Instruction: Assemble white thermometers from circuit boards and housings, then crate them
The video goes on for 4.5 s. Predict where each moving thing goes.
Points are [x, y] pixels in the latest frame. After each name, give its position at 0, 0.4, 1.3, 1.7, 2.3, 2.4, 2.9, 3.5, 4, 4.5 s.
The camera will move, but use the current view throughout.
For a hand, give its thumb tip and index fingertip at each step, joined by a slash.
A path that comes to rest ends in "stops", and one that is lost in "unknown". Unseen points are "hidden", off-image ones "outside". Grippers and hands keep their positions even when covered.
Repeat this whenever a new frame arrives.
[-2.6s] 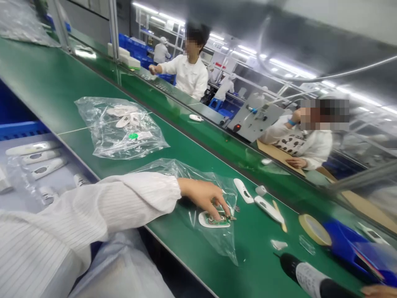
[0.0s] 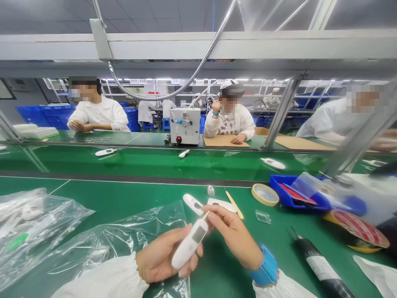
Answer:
white thermometer body with circuit board: [190, 243] [184, 258] [181, 245] [186, 246] [192, 241] [192, 240] [184, 253] [182, 248] [182, 252] [180, 254]
small white probe tip cover: [237, 245] [237, 245] [237, 235] [208, 218] [204, 235] [202, 233] [202, 231] [199, 225] [198, 229] [197, 224]
left hand: [192, 224]/[206, 236] [198, 254]/[208, 241] [186, 217]/[202, 230] [191, 224]/[204, 229] [195, 233]/[202, 252] [194, 232]/[200, 254] [193, 227]/[198, 259] [192, 221]/[195, 243] stops
right hand: [207, 211]/[200, 209] [226, 199]/[219, 195] [232, 244]/[234, 245] [206, 212]/[206, 215] [198, 227]/[203, 228] [199, 227]/[203, 228] [199, 226]/[201, 225] [197, 234]/[193, 221] [197, 237]/[191, 225] [195, 237]/[190, 222]

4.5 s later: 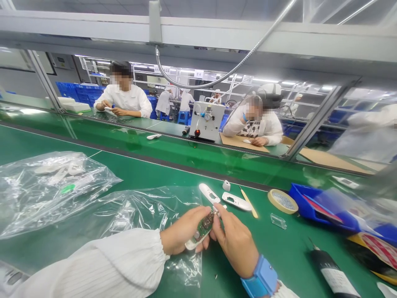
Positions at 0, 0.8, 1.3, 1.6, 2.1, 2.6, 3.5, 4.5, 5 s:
white thermometer body with circuit board: [201, 229] [200, 230] [204, 220] [208, 215] [209, 216] [207, 212] [208, 214] [207, 219] [214, 222]
small white probe tip cover: [215, 209] [214, 211] [214, 211] [219, 209] [215, 217] [216, 213] [216, 213] [218, 220] [222, 221]
left hand: [211, 204]/[214, 223] [210, 202]/[215, 219] [210, 203]/[214, 217] [211, 203]/[217, 211] [209, 205]/[214, 216] [208, 209]/[215, 217] [209, 210]/[215, 218] [210, 224]/[217, 217] [216, 236]/[220, 217]
right hand: [218, 217]/[212, 205] [217, 216]/[211, 206] [216, 216]/[211, 208] [220, 215]/[225, 202] [218, 225]/[216, 212] [218, 219]/[220, 205] [219, 217]/[218, 203] [223, 227]/[218, 215] [223, 223]/[224, 220]

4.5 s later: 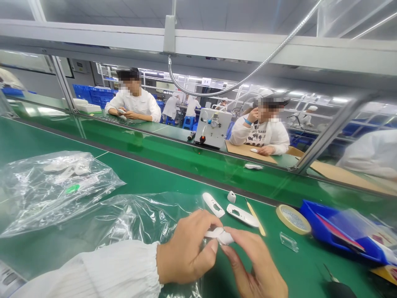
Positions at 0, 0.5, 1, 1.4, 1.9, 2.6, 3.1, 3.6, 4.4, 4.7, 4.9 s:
white thermometer body with circuit board: [212, 234] [219, 238] [215, 233] [219, 232] [201, 229] [199, 232] [203, 225] [207, 225] [210, 220] [215, 215] [215, 218]
small white probe tip cover: [225, 238] [228, 239] [224, 233] [226, 232] [213, 207] [212, 208] [211, 202] [209, 198] [206, 190] [207, 196] [208, 197]
white thermometer back housing: [242, 215] [242, 215] [242, 215] [242, 215] [242, 215] [238, 219] [249, 218] [236, 218] [231, 218] [227, 215] [223, 215]
left hand: [215, 241]/[223, 233] [221, 254]/[226, 234] [223, 240]/[222, 228] [221, 236]/[221, 228] [210, 204]/[216, 215] [210, 209]/[215, 218] [204, 201]/[215, 212] [207, 202]/[216, 206] [205, 198]/[215, 194] [214, 208]/[214, 193] [215, 213]/[215, 195]
right hand: [229, 245]/[225, 233] [230, 241]/[230, 237] [227, 233]/[222, 227] [228, 231]/[224, 228] [247, 210]/[242, 203] [241, 222]/[236, 208] [246, 209]/[243, 211] [242, 207]/[229, 205] [241, 211]/[225, 210] [233, 218]/[227, 205] [228, 222]/[225, 210]

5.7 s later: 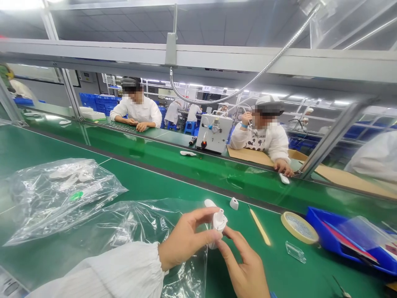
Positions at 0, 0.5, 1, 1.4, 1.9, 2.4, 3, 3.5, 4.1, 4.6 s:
white thermometer body with circuit board: [215, 235] [214, 257] [227, 238] [228, 236] [225, 237] [222, 239] [228, 260] [224, 269] [219, 239] [220, 234]
white thermometer back housing: [218, 227] [212, 259] [227, 233] [229, 238] [226, 232] [223, 236] [225, 260] [220, 268] [221, 239] [221, 232]
left hand: [222, 233]/[222, 210] [225, 240]/[228, 221] [224, 245]/[235, 232] [225, 248]/[239, 232] [224, 233]/[233, 225] [223, 231]/[226, 221] [225, 232]/[232, 226] [228, 236]/[237, 238] [216, 213]/[223, 212] [222, 245]/[227, 228]
right hand: [218, 240]/[216, 225] [227, 236]/[218, 230] [239, 230]/[230, 224] [241, 231]/[233, 230] [234, 227]/[222, 214] [223, 238]/[218, 220] [232, 229]/[225, 217] [231, 234]/[213, 225] [227, 232]/[216, 215] [227, 239]/[221, 229]

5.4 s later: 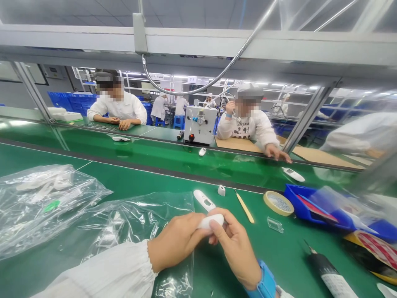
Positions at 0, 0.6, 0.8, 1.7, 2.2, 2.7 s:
white thermometer body with circuit board: [209, 223] [207, 225] [208, 225] [204, 215] [202, 222] [197, 229]
white thermometer back housing: [210, 220] [209, 222] [209, 223] [204, 214] [205, 223] hidden
left hand: [207, 229]/[209, 232] [206, 230]/[210, 239] [207, 230]/[207, 237] [200, 218]/[200, 198] [209, 228]/[208, 210] [211, 229]/[198, 219]
right hand: [211, 219]/[208, 216] [216, 218]/[208, 212] [216, 215]/[209, 213] [211, 220]/[207, 210] [209, 217]/[199, 234] [204, 218]/[189, 250]

